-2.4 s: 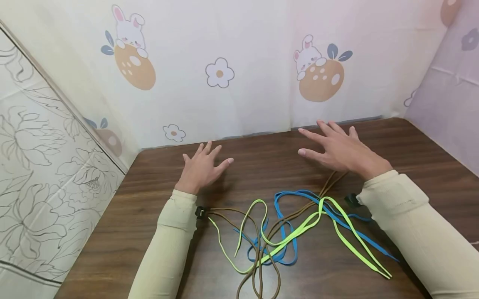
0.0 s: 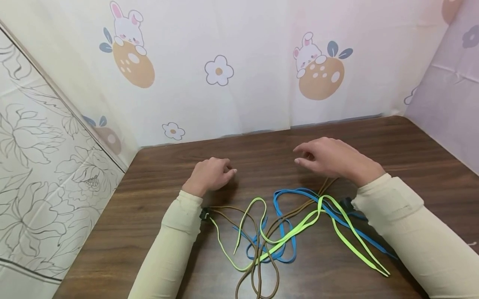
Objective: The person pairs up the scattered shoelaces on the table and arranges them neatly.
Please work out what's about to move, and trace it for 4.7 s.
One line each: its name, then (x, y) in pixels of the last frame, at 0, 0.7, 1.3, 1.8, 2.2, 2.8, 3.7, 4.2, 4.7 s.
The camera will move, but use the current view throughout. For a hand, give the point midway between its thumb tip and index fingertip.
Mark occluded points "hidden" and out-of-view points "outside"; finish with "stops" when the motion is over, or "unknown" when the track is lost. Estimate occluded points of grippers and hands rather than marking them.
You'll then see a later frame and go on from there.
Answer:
neon green flat shoelace: (297, 228) (297, 228) (297, 228) (296, 228) (296, 227) (295, 227) (288, 212) (277, 202) (269, 187)
left hand: (240, 171) (255, 189) (261, 202) (258, 203) (254, 195) (254, 177) (241, 152) (236, 146) (225, 143)
right hand: (304, 159) (306, 173) (305, 182) (303, 186) (302, 185) (300, 181) (295, 183) (287, 188) (286, 195)

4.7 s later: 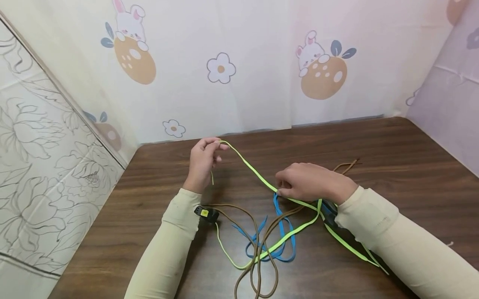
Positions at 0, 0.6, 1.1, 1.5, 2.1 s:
neon green flat shoelace: (269, 186) (265, 183) (261, 183) (261, 176) (257, 170)
left hand: (226, 141) (216, 139) (211, 140) (212, 141) (214, 143)
right hand: (286, 194) (294, 201) (299, 199) (295, 186) (293, 164)

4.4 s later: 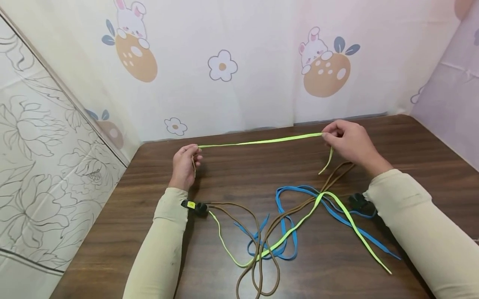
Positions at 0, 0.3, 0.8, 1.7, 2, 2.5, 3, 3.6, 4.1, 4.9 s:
neon green flat shoelace: (265, 141) (267, 139) (269, 141) (272, 145) (273, 145) (273, 146) (274, 152) (276, 143) stops
right hand: (333, 134) (335, 131) (342, 130) (349, 128) (350, 127) (351, 126) (351, 129) (360, 121) (363, 120) (367, 119)

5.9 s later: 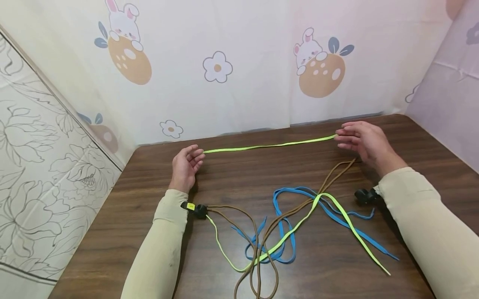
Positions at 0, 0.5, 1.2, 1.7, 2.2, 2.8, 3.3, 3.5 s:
left hand: (201, 146) (213, 151) (219, 153) (229, 156) (236, 159) (243, 162) (247, 163) (247, 163)
right hand: (354, 124) (332, 135) (312, 153) (307, 166) (306, 179) (308, 193) (310, 198) (309, 200)

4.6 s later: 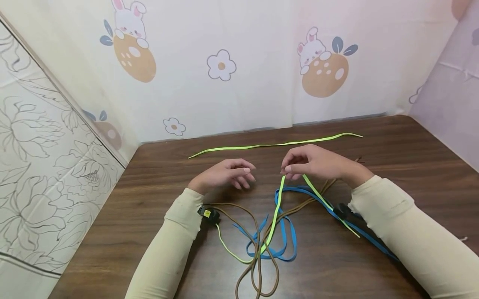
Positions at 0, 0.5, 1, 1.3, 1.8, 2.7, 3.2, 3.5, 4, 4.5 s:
neon green flat shoelace: (276, 213) (273, 199) (272, 184) (273, 178) (275, 168) (271, 164) (264, 163) (261, 158) (261, 155) (256, 150)
left hand: (259, 170) (272, 178) (280, 183) (280, 189) (278, 188) (264, 164) (258, 153) (250, 146) (247, 140) (236, 134)
right hand: (292, 170) (290, 161) (294, 151) (296, 144) (304, 140) (308, 144) (296, 163) (296, 173) (299, 178) (303, 182)

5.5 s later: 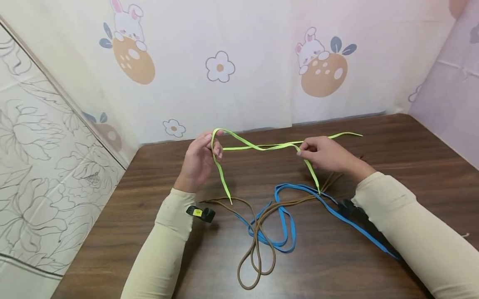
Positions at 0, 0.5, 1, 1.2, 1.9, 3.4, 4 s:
neon green flat shoelace: (252, 146) (254, 132) (260, 130) (261, 130) (263, 130) (262, 139) (264, 138)
left hand: (223, 135) (219, 135) (220, 136) (220, 137) (217, 138) (205, 146) (202, 146)
right hand: (307, 154) (316, 137) (328, 131) (329, 130) (331, 129) (342, 128) (347, 125)

